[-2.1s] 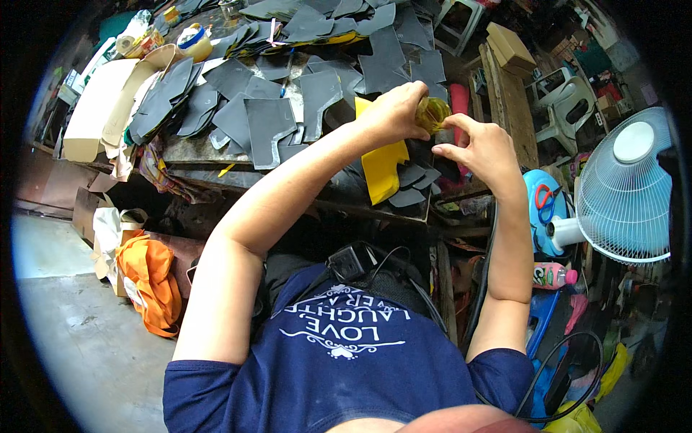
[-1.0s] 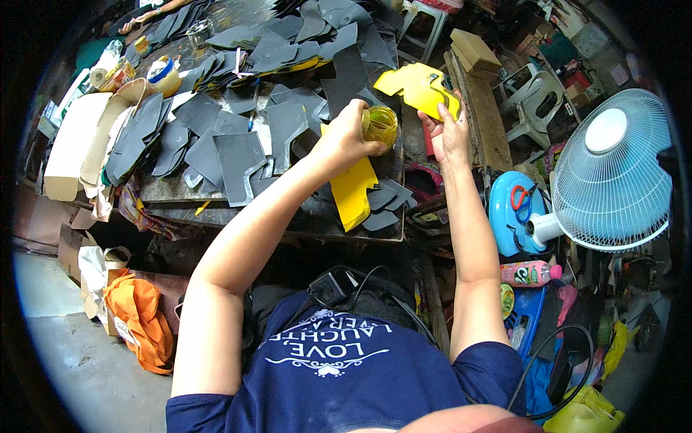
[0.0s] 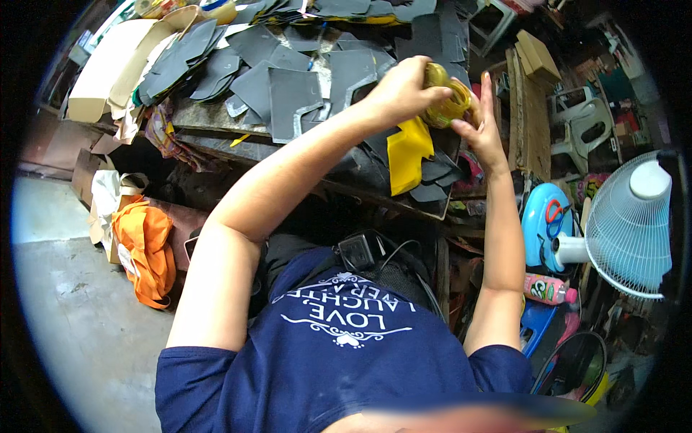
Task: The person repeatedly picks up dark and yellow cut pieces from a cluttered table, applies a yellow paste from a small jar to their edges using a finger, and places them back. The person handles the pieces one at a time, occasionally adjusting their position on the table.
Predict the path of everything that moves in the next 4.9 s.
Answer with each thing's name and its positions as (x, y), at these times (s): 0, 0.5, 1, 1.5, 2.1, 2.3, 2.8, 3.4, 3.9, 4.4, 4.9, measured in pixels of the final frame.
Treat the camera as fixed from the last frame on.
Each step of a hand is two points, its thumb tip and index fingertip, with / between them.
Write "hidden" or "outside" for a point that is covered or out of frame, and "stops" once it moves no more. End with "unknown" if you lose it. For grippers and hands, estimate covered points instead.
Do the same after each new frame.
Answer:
small jar of yellow paste: (449, 105) (465, 104) (474, 109) (453, 89) stops
yellow jar lid: (436, 77) (459, 82) (490, 99) (464, 77) stops
yellow cut piece with dark backing: (408, 152) (408, 152) (408, 152) (408, 152) (408, 152) (404, 142) (408, 143) (389, 96) (381, 130) (383, 153) (370, 158)
yellow cut piece with dark backing: (423, 40) (423, 40) (422, 54) (392, 29) hidden hidden hidden hidden hidden hidden hidden
left hand: (447, 106)/(434, 68) (458, 118)/(468, 66) (421, 89)/(426, 77) (391, 22)/(388, 25) (414, 88)/(397, 63) (404, 133)/(375, 117) (409, 150)/(403, 113) (385, 104)/(373, 61) (399, 85)/(397, 77) (404, 106)/(407, 97) (385, 92)/(394, 95)
right hand: (454, 121)/(484, 73) (438, 117)/(491, 76) (463, 125)/(517, 95) (443, 107)/(492, 73) (455, 116)/(487, 84) (416, 135)/(440, 88) (428, 142)/(459, 93) (478, 104)/(498, 75) (417, 105)/(437, 57) (431, 107)/(408, 79) (427, 126)/(409, 104)

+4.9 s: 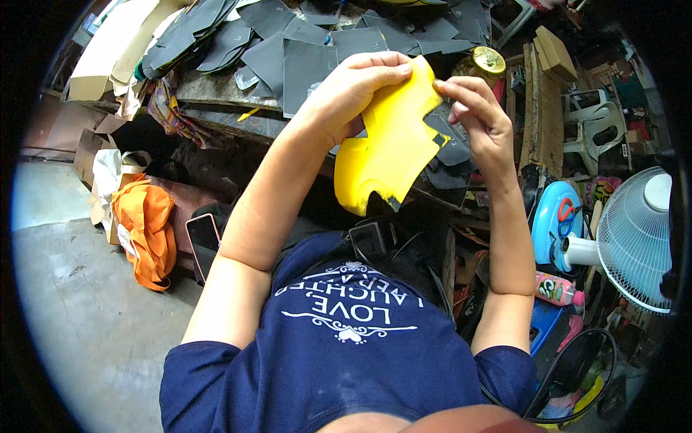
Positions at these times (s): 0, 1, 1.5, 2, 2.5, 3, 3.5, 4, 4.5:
small jar of yellow paste: (479, 69) (479, 69) (479, 69) (479, 69) (479, 69) (486, 75) (486, 75) (481, 85) (481, 85)
yellow cut piece with dark backing: (391, 139) (389, 126) (390, 112) (404, 106) (415, 123) (415, 123) (415, 123) (416, 112) (434, 106)
left hand: (412, 70)/(421, 74) (403, 57)/(410, 60) (385, 44)/(396, 46) (381, 44)/(384, 38) (468, 67)/(469, 38) (498, 55)/(486, 42) (494, 56)/(484, 46) (426, 122)/(386, 101) (437, 125)/(427, 101)
right hand: (453, 110)/(437, 85) (464, 123)/(441, 114) (466, 132)/(445, 107) (438, 136)/(464, 80) (489, 99)/(507, 70) (489, 88)/(502, 60) (471, 82)/(491, 64) (493, 105)/(498, 92) (465, 124)/(490, 80)

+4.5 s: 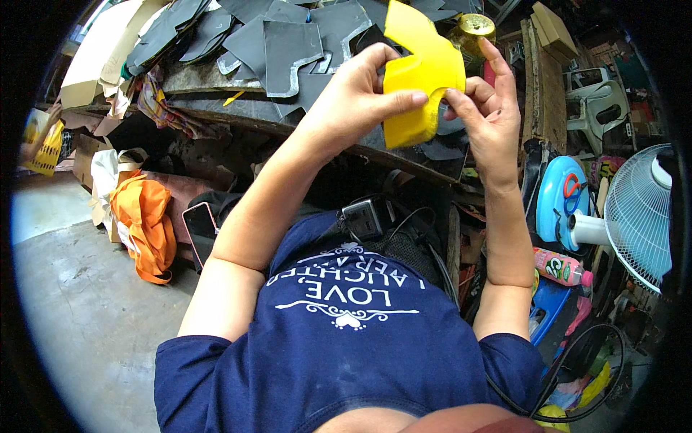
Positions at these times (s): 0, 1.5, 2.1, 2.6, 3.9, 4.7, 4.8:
yellow jar lid: (477, 25) (477, 25) (477, 25) (477, 25) (460, 26) (483, 34) (477, 38)
yellow cut piece with dark backing: (423, 74) (386, 58) (381, 57) (385, 59) (326, 36) (313, 42) (314, 43)
left hand: (424, 91)/(414, 69) (387, 80)/(384, 51) (382, 65)/(382, 41) (383, 66)/(381, 39) (333, 54)/(327, 29) (315, 58)/(309, 32) (315, 59)/(311, 33)
right hand: (456, 90)/(480, 44) (453, 111)/(440, 86) (441, 127)/(423, 111) (448, 120)/(434, 99) (449, 32)/outside (497, 34)/(504, 28) (487, 37)/(496, 32)

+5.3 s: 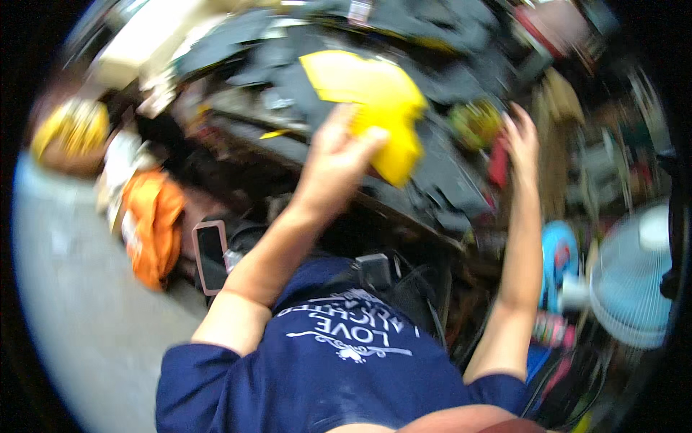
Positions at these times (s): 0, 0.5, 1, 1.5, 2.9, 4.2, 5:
yellow cut piece with dark backing: (378, 106) (406, 107) (410, 115) (403, 121) (413, 117) (407, 128) (407, 128)
left hand: (384, 135)/(381, 103) (416, 143)/(413, 114) (417, 150)/(412, 115) (407, 149)/(402, 116) (420, 134)/(414, 104) (241, 132)/(231, 91) (225, 189)/(216, 160)
right hand: (507, 118)/(510, 107) (515, 125)/(522, 114) (520, 124)/(521, 109) (481, 107)/(481, 108) (492, 219)/(457, 159) (470, 184)/(498, 161) (465, 187)/(490, 163)

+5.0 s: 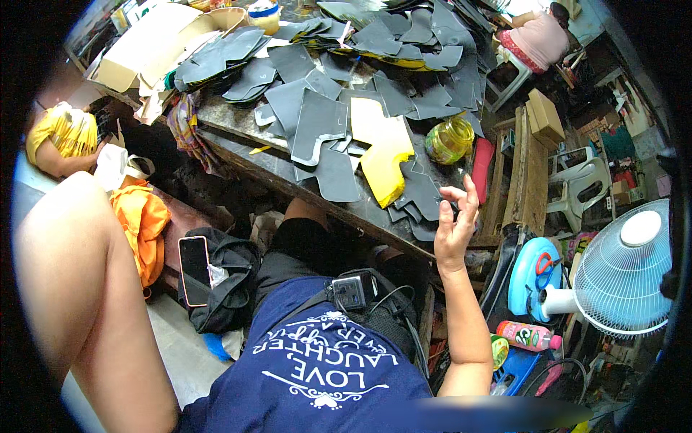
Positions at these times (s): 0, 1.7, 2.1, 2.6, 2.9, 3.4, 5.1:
left hand: (210, 200)/(202, 173) (201, 213)/(194, 189) (196, 225)/(189, 199) (231, 261)/(223, 224) (261, 274)/(250, 231) (294, 267)/(285, 220) unknown
right hand: (441, 201)/(465, 177) (448, 197)/(468, 174) (451, 196)/(468, 175) (456, 197)/(471, 174) (455, 197)/(469, 174) (455, 196)/(453, 185) (454, 191)/(474, 172)

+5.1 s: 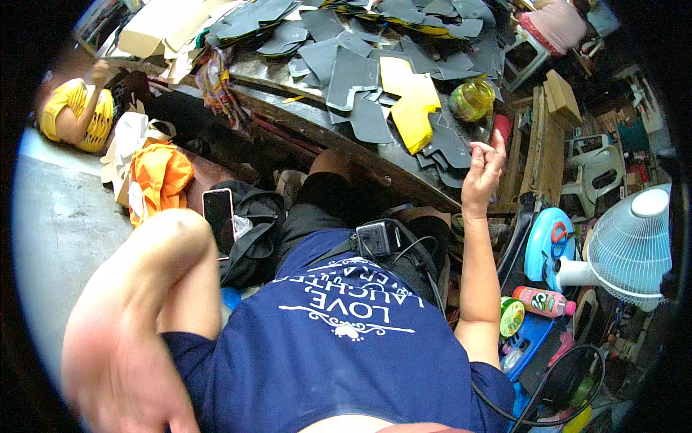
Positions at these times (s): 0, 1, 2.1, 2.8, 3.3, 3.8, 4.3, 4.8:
yellow cut piece with dark backing: (412, 102) (412, 102) (412, 102) (405, 100) (463, 87) (460, 97) (497, 130) (508, 151)
left hand: outside (321, 86)/(308, 70) (319, 90)/(323, 76) (317, 91)/(323, 77) (320, 92)/(326, 81) (318, 93)/(325, 81) (322, 94)/(327, 82) (340, 84)/(340, 68)
right hand: (477, 146)/(495, 130) (476, 146)/(493, 130) (458, 150)/(482, 130) (398, 135)/(411, 79) (479, 115)/(503, 88) (471, 131)/(486, 108) (480, 150)/(497, 134) (492, 169)/(513, 147)

